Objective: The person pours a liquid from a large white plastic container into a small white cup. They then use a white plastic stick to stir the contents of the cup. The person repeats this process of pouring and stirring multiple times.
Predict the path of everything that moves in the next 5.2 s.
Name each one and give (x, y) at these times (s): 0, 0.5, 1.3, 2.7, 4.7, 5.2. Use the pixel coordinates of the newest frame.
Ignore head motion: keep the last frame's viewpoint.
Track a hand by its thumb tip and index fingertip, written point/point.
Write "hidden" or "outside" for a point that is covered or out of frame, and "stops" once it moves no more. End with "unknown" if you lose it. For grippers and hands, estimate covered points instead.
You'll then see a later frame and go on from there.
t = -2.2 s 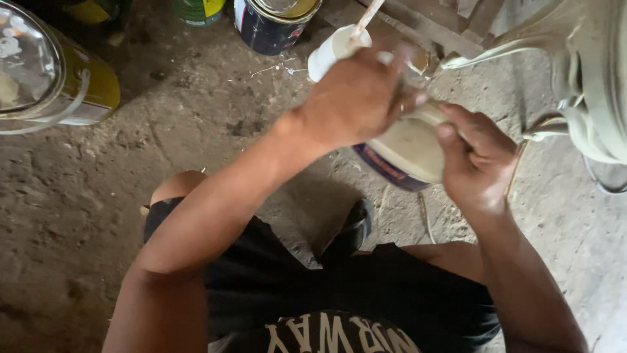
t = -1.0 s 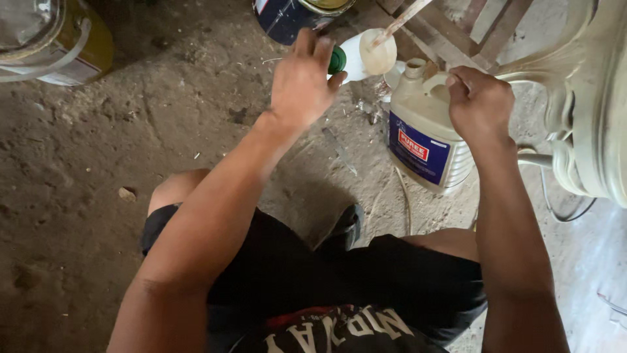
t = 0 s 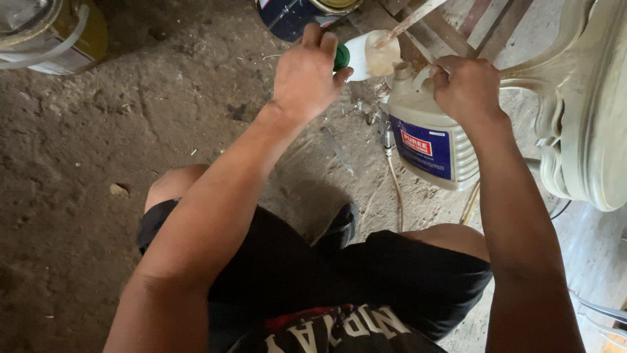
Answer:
large white plastic jug with blue label: (431, 129) (429, 131) (427, 131) (199, 29) (266, 86) (188, 7)
green screw cap: (341, 56) (341, 56) (339, 54) hidden (276, 41) outside
right hand: (434, 70)/(437, 64) (433, 71)/(437, 64) (434, 72)/(437, 67) (223, 25)/(222, 4) (289, 93)/(292, 86) outside

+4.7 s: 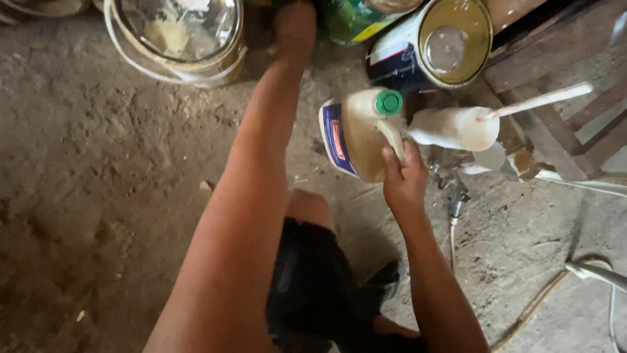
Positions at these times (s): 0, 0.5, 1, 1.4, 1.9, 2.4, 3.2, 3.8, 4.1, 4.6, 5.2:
large white plastic jug with blue label: (362, 135) (323, 61) (296, 54) stops
green screw cap: (389, 102) outside hidden hidden hidden hidden hidden hidden hidden hidden hidden
flat white stirring stick: (537, 101) (537, 101) (537, 101) (537, 101) (537, 101) (517, 101) (527, 146) (544, 140) (550, 138) (549, 139) (536, 139)
spray gun with white cup and hose: (472, 173) (472, 173) (472, 173) (452, 170) (422, 154) (381, 142) (385, 142) (387, 144) stops
right hand: (387, 150)/(390, 143) (350, 46)/(356, 36) (445, 171)/(467, 149) (440, 197)/(447, 191) (447, 206)/(452, 197) (499, 98)/(505, 98) (500, 137)/(502, 133) (511, 133)/(514, 129) (515, 132)/(516, 127) (517, 131)/(518, 128) (512, 131)/(514, 128)

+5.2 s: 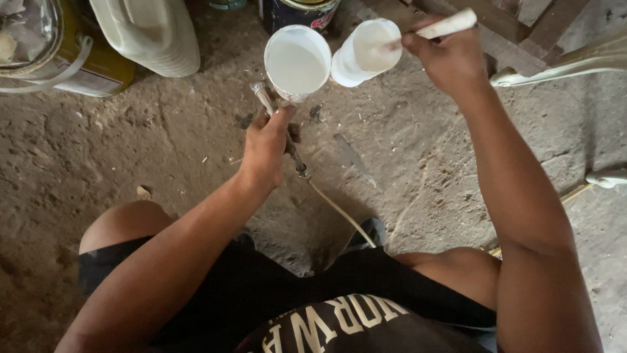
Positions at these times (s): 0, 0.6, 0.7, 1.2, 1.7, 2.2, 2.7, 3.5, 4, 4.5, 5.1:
spray gun with white cup and hose: (287, 96) (290, 96) (290, 96) (291, 97) (291, 97) (293, 97) (294, 97) (294, 97) (293, 95) (294, 96) (302, 101)

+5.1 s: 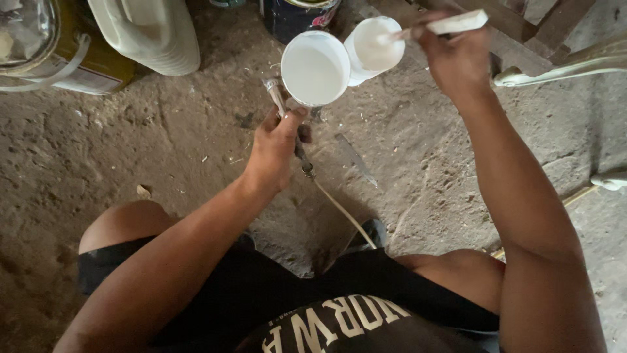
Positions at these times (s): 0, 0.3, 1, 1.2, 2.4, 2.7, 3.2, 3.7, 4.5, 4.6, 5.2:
flat white stirring stick: (437, 28) (436, 30) (432, 31) (431, 30) (436, 25) (436, 30) (422, 26) (422, 26) (418, 29) (417, 23) (434, 27)
spray gun with white cup and hose: (303, 100) (302, 100) (301, 99) (302, 100) (301, 101) (299, 100) (280, 94) (266, 90) (289, 81) (294, 81) (297, 95)
left hand: (302, 110)/(303, 109) (301, 110)/(302, 109) (302, 111)/(301, 110) (301, 110)/(302, 110) (300, 111)/(302, 112) (297, 111)/(301, 113) (283, 102)/(291, 107) (265, 90)/(284, 91) (288, 90)/(295, 92) (292, 96)/(297, 94) (298, 108)/(298, 109)
right hand: (419, 31)/(417, 27) (419, 35)/(417, 29) (416, 34)/(413, 29) (417, 29)/(415, 27) (422, 27)/(423, 23) (420, 31)/(419, 28) (397, 84)/(409, 85) (312, 150)/(306, 145) (420, 23)/(422, 20) (406, 28)/(405, 28) (421, 29)/(421, 23)

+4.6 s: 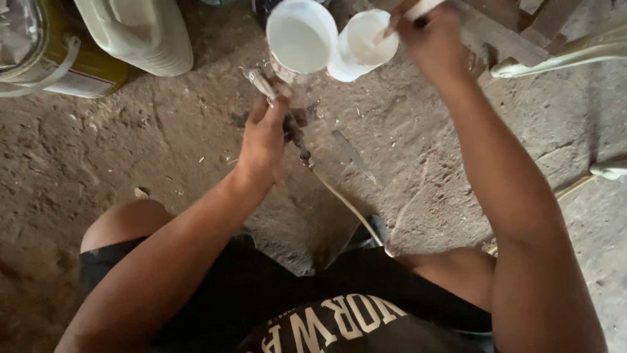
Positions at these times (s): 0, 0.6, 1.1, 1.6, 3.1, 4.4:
flat white stirring stick: (409, 16) (426, 19) (424, 27) (423, 26) (425, 23) (428, 20)
spray gun with white cup and hose: (287, 78) (291, 92) (294, 95) (294, 95) (294, 98) (298, 100)
left hand: (285, 94)/(291, 92) (292, 106)/(292, 106) (294, 107)/(295, 106) (294, 108)/(295, 109) (299, 115)/(297, 114) (299, 111)/(290, 114)
right hand: (399, 21)/(398, 21) (414, 22)/(414, 15) (409, 30)/(407, 27) (409, 28)/(407, 24) (408, 25)/(408, 20) (407, 22)/(408, 21)

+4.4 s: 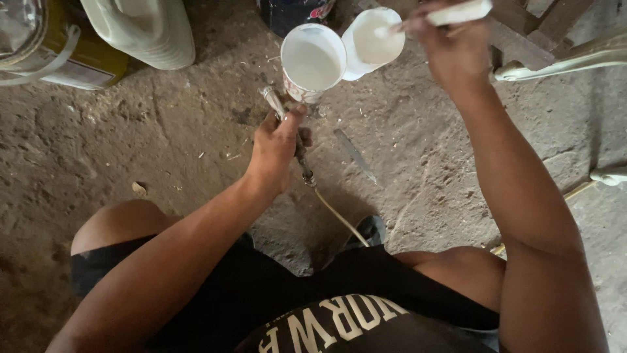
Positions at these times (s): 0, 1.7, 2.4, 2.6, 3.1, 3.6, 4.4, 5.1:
right hand: (415, 21)/(416, 19) (443, 14)/(447, 4) (427, 20)/(425, 22) (426, 19)/(426, 15) (417, 20)/(415, 19) (419, 23)/(420, 19) (413, 26)/(417, 22) (415, 31)/(416, 25)

